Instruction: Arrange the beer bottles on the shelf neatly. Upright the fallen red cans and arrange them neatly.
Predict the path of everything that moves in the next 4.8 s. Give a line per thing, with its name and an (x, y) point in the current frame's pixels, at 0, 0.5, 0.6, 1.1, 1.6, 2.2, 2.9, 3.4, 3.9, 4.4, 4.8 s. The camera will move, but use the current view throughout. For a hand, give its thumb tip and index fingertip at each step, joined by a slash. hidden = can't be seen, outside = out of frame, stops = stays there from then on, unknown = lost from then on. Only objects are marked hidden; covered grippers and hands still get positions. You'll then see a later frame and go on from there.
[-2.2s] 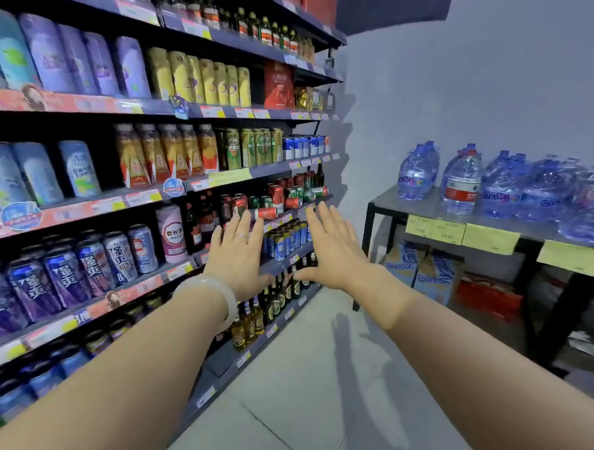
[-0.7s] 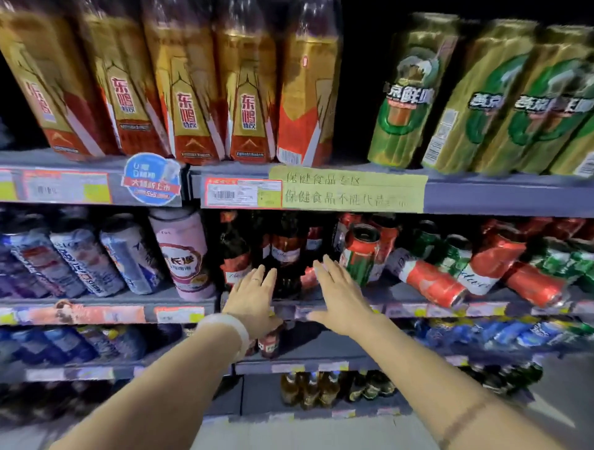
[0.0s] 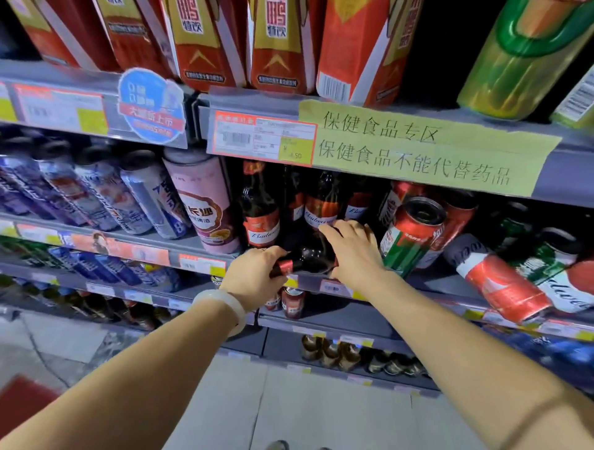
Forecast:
brown Budweiser bottle: (314, 257) (305, 227) (316, 215) (326, 225) (313, 221) (311, 228) (311, 228) (311, 228) (311, 228) (311, 228) hidden
red Budweiser can: (497, 281) (497, 281) (497, 281) (497, 281) (497, 281) (497, 281) (498, 288) (500, 251) (485, 246) (472, 252) (472, 252)
left hand: (285, 270)/(285, 243) (291, 230)/(275, 213) (305, 224)/(296, 204) (324, 224)/(308, 192) (309, 245)/(294, 234) (469, 325)/(478, 273) (491, 299)/(503, 252) (520, 271)/(477, 244) (499, 273)/(471, 239) (559, 332)/(535, 286) outside
right hand: (334, 268)/(321, 221) (302, 257)/(318, 208) (302, 242)/(323, 206) (315, 248)/(336, 225) (308, 249)/(331, 239) (471, 336)/(508, 344) (501, 321)/(524, 279) (515, 260)/(520, 222) (495, 264)/(516, 212) (559, 315)/(570, 278) outside

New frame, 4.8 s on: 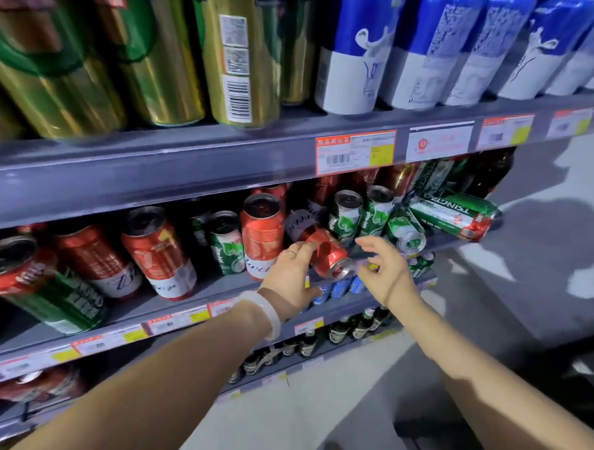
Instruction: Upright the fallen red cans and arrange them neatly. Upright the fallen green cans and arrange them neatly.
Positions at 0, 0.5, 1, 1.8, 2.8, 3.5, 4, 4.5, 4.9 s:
red Budweiser can: (321, 247) (322, 245) (318, 214) (309, 223) stops
small green can: (405, 231) (405, 231) (405, 231) (405, 231) (411, 235) (422, 210) (436, 209) stops
tall green and red Tsingtao can: (449, 217) (449, 217) (449, 217) (449, 217) (449, 217) (449, 217) (449, 217) (447, 219) (467, 204)
left hand: (321, 285)/(316, 239) (324, 269)/(315, 227) (324, 213)/(294, 192) (340, 261)/(319, 229) (392, 250)/(396, 224) (421, 209)/(404, 183) (448, 251)/(449, 210) (453, 233)/(454, 202) (470, 218)/(462, 183)
right hand: (359, 265)/(354, 241) (339, 263)/(334, 229) (322, 212)/(323, 186) (338, 236)/(334, 208) (418, 247)/(405, 207) (417, 217)/(412, 195) (490, 212)/(484, 193) (468, 259)/(477, 215) (477, 220)/(478, 184)

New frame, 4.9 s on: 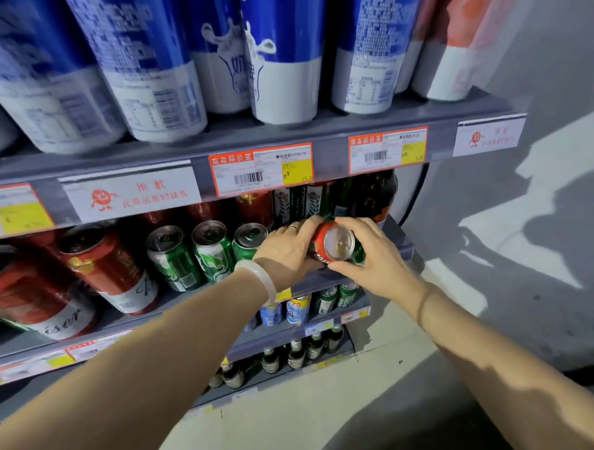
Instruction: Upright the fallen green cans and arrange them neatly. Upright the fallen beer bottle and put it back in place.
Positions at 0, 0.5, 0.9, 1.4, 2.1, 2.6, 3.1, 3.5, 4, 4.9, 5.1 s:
tall green and red Tsingtao can: (327, 241) (294, 224) (290, 230) (296, 226) stops
small green can: (358, 251) (358, 251) (357, 246) (354, 241) (356, 233) (340, 233) (346, 226) stops
brown Budweiser bottle: (376, 195) (376, 195) (376, 195) (376, 195) (376, 195) (376, 195) (376, 195) (374, 203) (388, 204) (443, 227) (423, 252)
left hand: (325, 260)/(320, 215) (303, 220)/(295, 181) (301, 222)/(281, 187) (334, 271)/(344, 228) (360, 252)/(337, 224) (335, 255)/(318, 238) (356, 248)/(348, 214) (371, 246)/(362, 214) (375, 253)/(369, 217) (419, 273)/(400, 231) (416, 297)/(394, 256)
right hand: (328, 264)/(334, 218) (295, 215)/(299, 188) (292, 220)/(294, 196) (363, 266)/(375, 226) (356, 251)/(363, 215) (345, 238)/(354, 211) (373, 240)/(385, 222) (355, 204)/(390, 175) (373, 211)/(401, 191) (409, 238)/(437, 226) (401, 258)/(426, 240)

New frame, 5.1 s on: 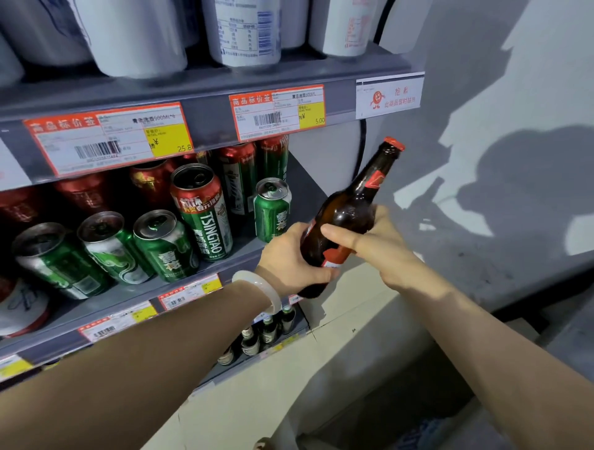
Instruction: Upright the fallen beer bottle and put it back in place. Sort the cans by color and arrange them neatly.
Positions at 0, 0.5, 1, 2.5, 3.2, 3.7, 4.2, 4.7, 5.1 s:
brown Budweiser bottle: (343, 223) (293, 258) (171, 296) hidden outside outside outside outside outside
left hand: (340, 269)/(318, 231) (300, 305)/(298, 275) (192, 350)/(172, 302) unknown
right hand: (321, 231)/(347, 210) (288, 259)/(288, 229) (157, 310)/(169, 262) unknown

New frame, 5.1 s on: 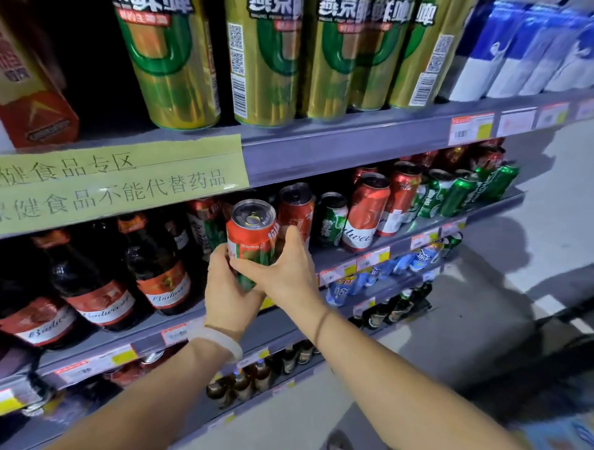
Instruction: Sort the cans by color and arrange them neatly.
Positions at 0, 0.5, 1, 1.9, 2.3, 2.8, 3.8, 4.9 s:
tall green and red Tsingtao can: (483, 178) (483, 178) (483, 178) (483, 178) (483, 178) (487, 173) (507, 202) (525, 159)
tall green and red Tsingtao can: (251, 243) (374, 228) (466, 216) (523, 184) (493, 191) (452, 211) (454, 216) (481, 167)
left hand: (264, 278)/(236, 245) (375, 265)/(352, 230) (460, 246)/(435, 218) (526, 211)/(499, 190) (506, 212)/(471, 195) (460, 230)/(434, 216) (466, 237)/(431, 218) (489, 180)/(463, 172)
right hand: (230, 258)/(268, 241) (362, 239)/(382, 220) (453, 223)/(458, 206) (506, 195)/(512, 183) (507, 179)/(501, 172) (475, 170)/(485, 169) (494, 205)/(494, 190) (508, 157)/(514, 151)

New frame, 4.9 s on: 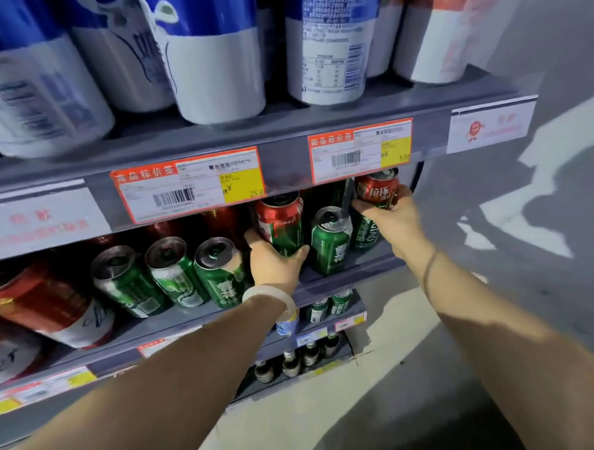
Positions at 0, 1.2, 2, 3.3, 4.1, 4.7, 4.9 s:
small green can: (222, 272) (223, 269) outside outside outside stops
small green can: (330, 240) (321, 250) outside outside outside stops
left hand: (305, 244)/(264, 229) (250, 275)/(201, 263) outside outside outside outside outside
right hand: (352, 201)/(377, 187) (305, 261)/(348, 232) outside outside outside outside outside

